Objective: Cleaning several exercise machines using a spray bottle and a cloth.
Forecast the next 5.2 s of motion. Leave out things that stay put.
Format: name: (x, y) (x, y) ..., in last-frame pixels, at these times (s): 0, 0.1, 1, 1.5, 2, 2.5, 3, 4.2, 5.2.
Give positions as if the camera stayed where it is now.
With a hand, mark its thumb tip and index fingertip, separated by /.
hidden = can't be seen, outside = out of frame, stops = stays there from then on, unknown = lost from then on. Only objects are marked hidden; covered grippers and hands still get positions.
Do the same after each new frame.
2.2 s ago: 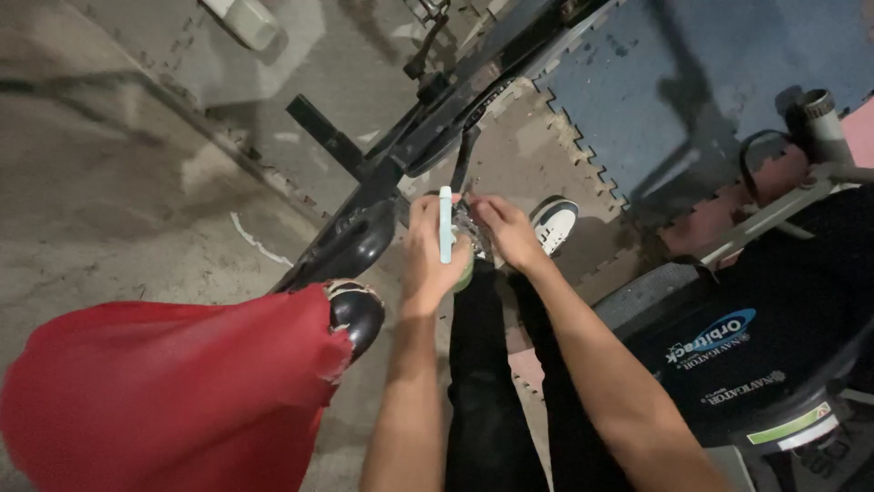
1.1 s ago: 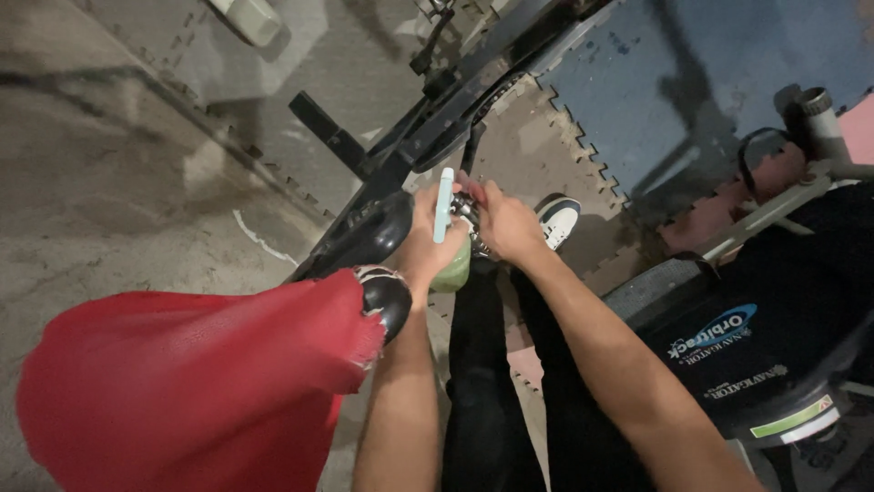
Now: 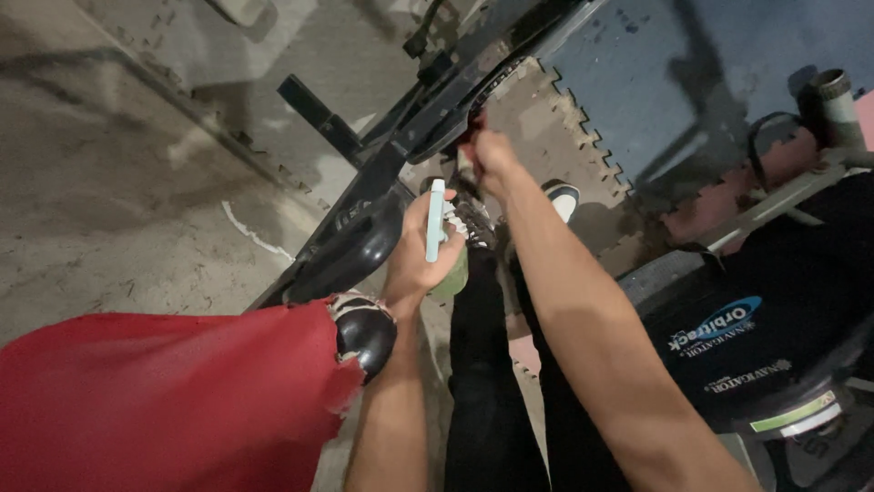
green spray bottle: (442, 254) (444, 254) (447, 261) outside outside outside outside outside outside
reddish cleaning cloth: (472, 141) (477, 136) (477, 162) (554, 263) (699, 437) outside outside outside (261, 368)
left hand: (455, 233)/(448, 196) (459, 236)/(452, 198) (453, 245)/(444, 209) outside/(457, 416) outside outside outside outside outside
right hand: (472, 135)/(462, 135) (475, 136)/(466, 133) (475, 149)/(480, 153) (542, 237)/(524, 223) (683, 433)/(636, 358) outside unknown

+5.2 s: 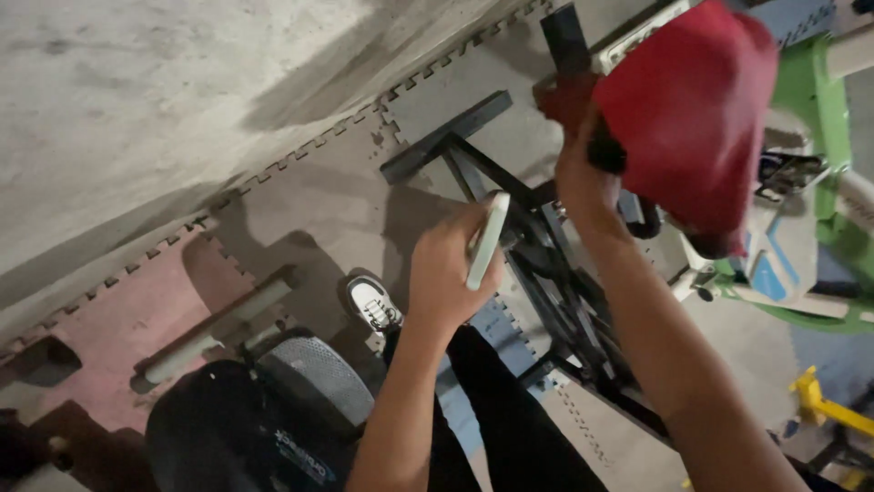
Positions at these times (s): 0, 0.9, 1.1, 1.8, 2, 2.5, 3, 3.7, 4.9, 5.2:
green spray bottle: (478, 260) (508, 235) (507, 242) (510, 244) (500, 254) (455, 265) (453, 233) (443, 197) (414, 210) (419, 209)
reddish cleaning cloth: (564, 100) (583, 191) (561, 161) (540, 168) (540, 179) (489, 205) (480, 169) (446, 146) (403, 161) (412, 160)
left hand: (490, 234)/(495, 199) (532, 230)/(546, 186) (526, 249)/(535, 209) (525, 240)/(521, 217) (514, 249)/(508, 226) (465, 258)/(459, 233) (465, 231)/(455, 205) (446, 194)/(441, 175) (430, 209)/(422, 194) (398, 247)/(392, 233)
right hand: (555, 125)/(576, 89) (579, 227)/(589, 179) (565, 191)/(565, 141) (547, 214)/(540, 189) (562, 199)/(556, 165) (518, 218)/(513, 202) (487, 189)/(493, 175) (471, 175)/(473, 169) (414, 175)/(410, 163) (418, 165)/(418, 154)

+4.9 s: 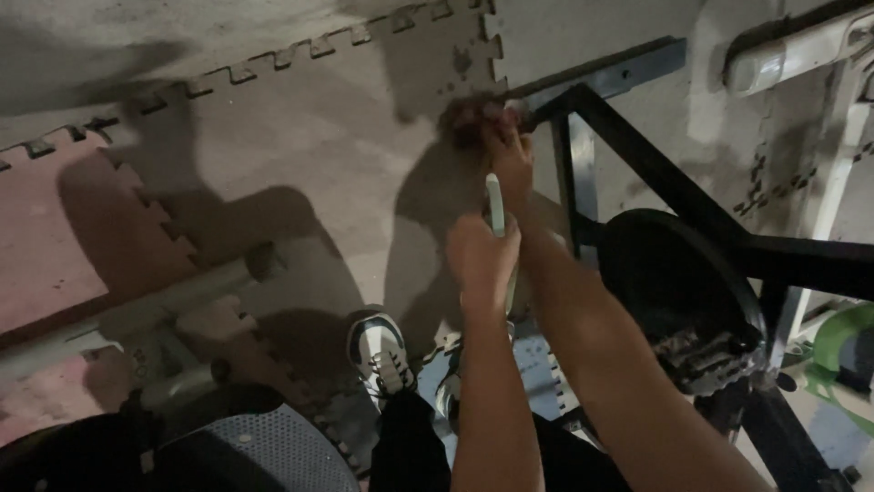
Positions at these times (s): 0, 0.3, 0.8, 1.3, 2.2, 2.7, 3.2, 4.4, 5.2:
green spray bottle: (498, 225) (495, 217) (486, 218) (491, 217) (538, 259) (546, 249) (543, 255) (542, 253) (571, 337)
reddish cleaning cloth: (478, 120) (491, 123) (486, 120) (490, 116) (595, 184) (578, 141) (588, 192) (585, 183) (592, 287)
left hand: (533, 234)/(519, 199) (445, 274)/(437, 244) (391, 294)/(385, 266) (426, 326)/(417, 298) (492, 389)/(483, 363) (488, 386)/(477, 363) (490, 375)/(479, 354) (501, 376)/(487, 361) (498, 427)/(484, 414)
right hand: (487, 149)/(488, 127) (497, 134)/(504, 115) (487, 145)/(494, 122) (483, 227)/(486, 222) (521, 275)/(529, 268) (529, 260)/(538, 248) (544, 270)/(546, 255) (554, 266)/(553, 249) (544, 337)/(561, 329)

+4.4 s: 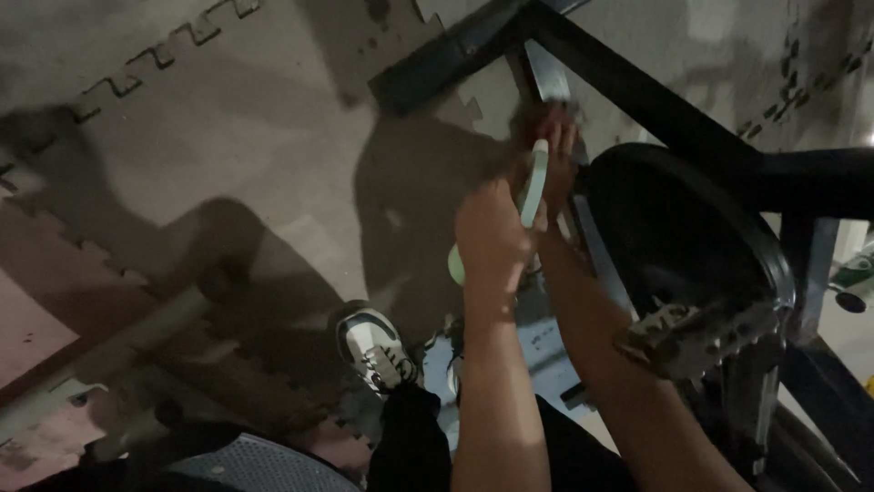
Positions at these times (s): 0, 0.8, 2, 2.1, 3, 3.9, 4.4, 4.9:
green spray bottle: (516, 213) (565, 298) (548, 434) (548, 468) outside outside outside outside
reddish cleaning cloth: (549, 124) (585, 239) (590, 359) (633, 411) (831, 417) (848, 381) (822, 353) outside
left hand: (488, 353)/(474, 339) (497, 404)/(482, 392) (586, 441)/(561, 403) (584, 486)/(561, 441) outside outside outside outside
right hand: (531, 226)/(525, 207) (540, 301)/(557, 290) (576, 375)/(577, 355) (669, 425)/(658, 402) (835, 454)/(850, 397) (860, 409)/(865, 357) (849, 363)/(822, 342) (862, 486)/outside

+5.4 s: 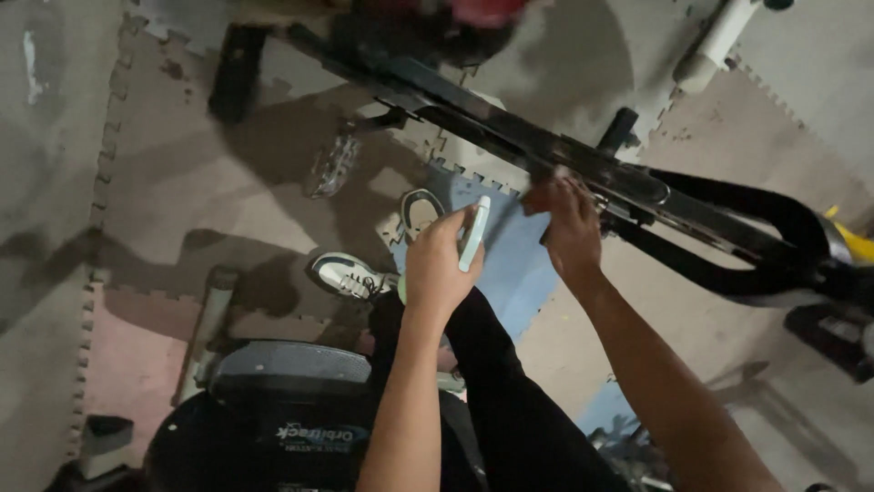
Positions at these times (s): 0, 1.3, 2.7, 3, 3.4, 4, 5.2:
green spray bottle: (462, 249) (470, 254) (475, 263) (457, 317) outside outside outside
reddish cleaning cloth: (549, 194) (504, 159) (547, 223) (493, 247) (446, 372) outside outside
left hand: (479, 243)/(473, 208) (487, 249)/(487, 215) (489, 257)/(485, 219) (477, 303)/(465, 264) outside unknown
right hand: (559, 214)/(555, 184) (506, 181)/(513, 163) (553, 234)/(556, 226) (507, 256)/(502, 236) (460, 375)/(440, 333) outside unknown

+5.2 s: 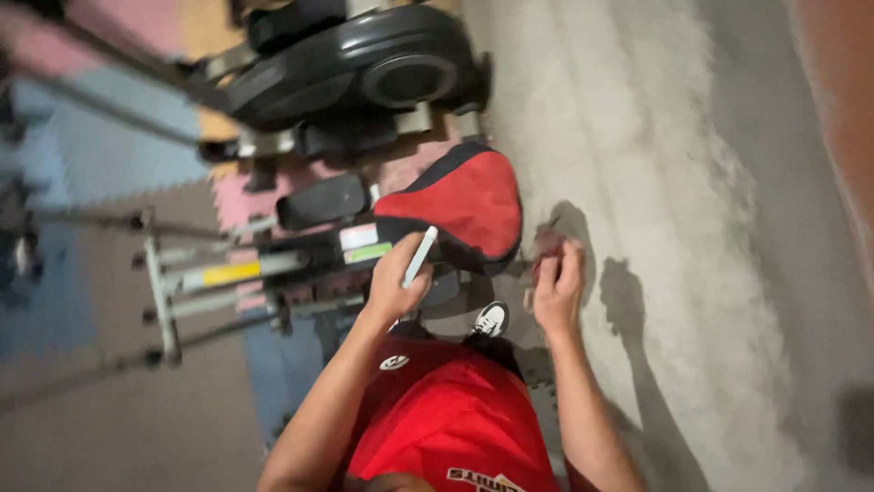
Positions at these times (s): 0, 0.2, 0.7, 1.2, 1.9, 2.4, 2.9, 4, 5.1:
green spray bottle: (415, 271) (434, 274) (439, 263) (430, 255) (432, 258) (419, 258) (420, 265) (459, 318) (459, 289)
reddish cleaning cloth: (548, 249) (514, 206) (450, 179) (469, 194) (474, 171) (460, 163) (462, 203) (560, 185) (519, 246)
red and black seat cover: (462, 202) (462, 202) (462, 202) (462, 202) (455, 210) (419, 208) (369, 215) (469, 274) (481, 263)
left hand: (429, 267)/(432, 236) (441, 271)/(439, 241) (448, 257)/(439, 227) (437, 255)/(433, 225) (439, 259)/(432, 223) (428, 249)/(420, 219) (424, 267)/(394, 226) (481, 286)/(475, 245) (460, 270)/(455, 235)
right hand: (552, 256)/(560, 240) (526, 218)/(521, 197) (453, 193)/(448, 161) (479, 213)/(473, 178) (485, 179)/(475, 153) (454, 167)/(450, 143) (464, 225)/(449, 192) (574, 168)/(559, 172) (525, 259)/(504, 238)

